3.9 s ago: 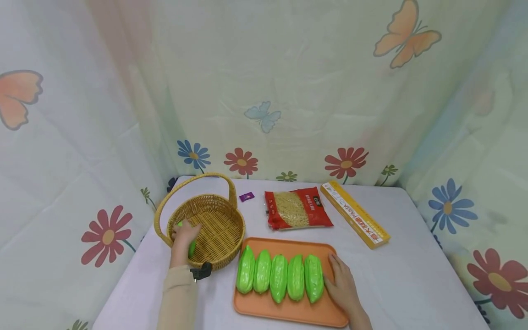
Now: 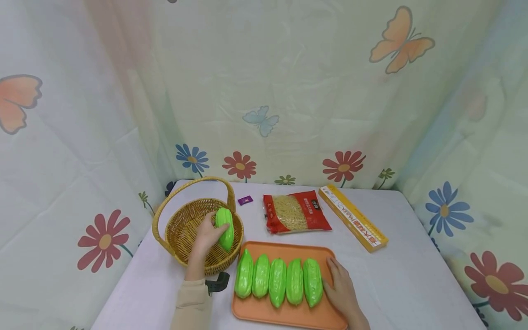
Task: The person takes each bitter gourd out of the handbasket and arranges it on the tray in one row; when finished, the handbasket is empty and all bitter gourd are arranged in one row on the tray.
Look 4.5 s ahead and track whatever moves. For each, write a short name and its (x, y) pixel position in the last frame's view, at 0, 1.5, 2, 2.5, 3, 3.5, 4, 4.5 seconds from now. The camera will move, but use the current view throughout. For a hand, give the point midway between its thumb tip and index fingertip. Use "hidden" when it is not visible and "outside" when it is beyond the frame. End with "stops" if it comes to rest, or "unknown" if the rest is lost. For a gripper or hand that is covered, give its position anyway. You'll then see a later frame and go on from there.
green bitter gourd: (224, 229) (297, 264) (316, 274) (328, 286) (328, 287) stops
left hand: (234, 218) (310, 249) (330, 259) (343, 273) (344, 275) (347, 275) (344, 274) (329, 263)
right hand: (337, 268) (339, 267) (346, 266) stops

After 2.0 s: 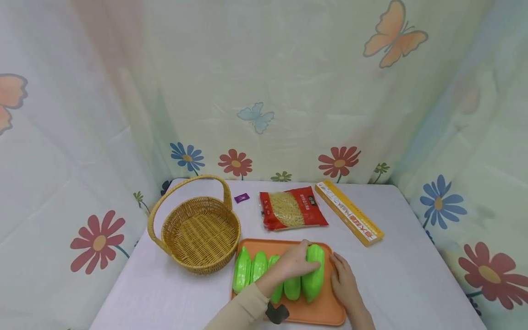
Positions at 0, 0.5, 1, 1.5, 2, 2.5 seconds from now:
green bitter gourd: (314, 270) (325, 281) (325, 282) stops
left hand: (327, 255) (340, 268) (341, 270) (344, 270) (341, 269) (326, 258)

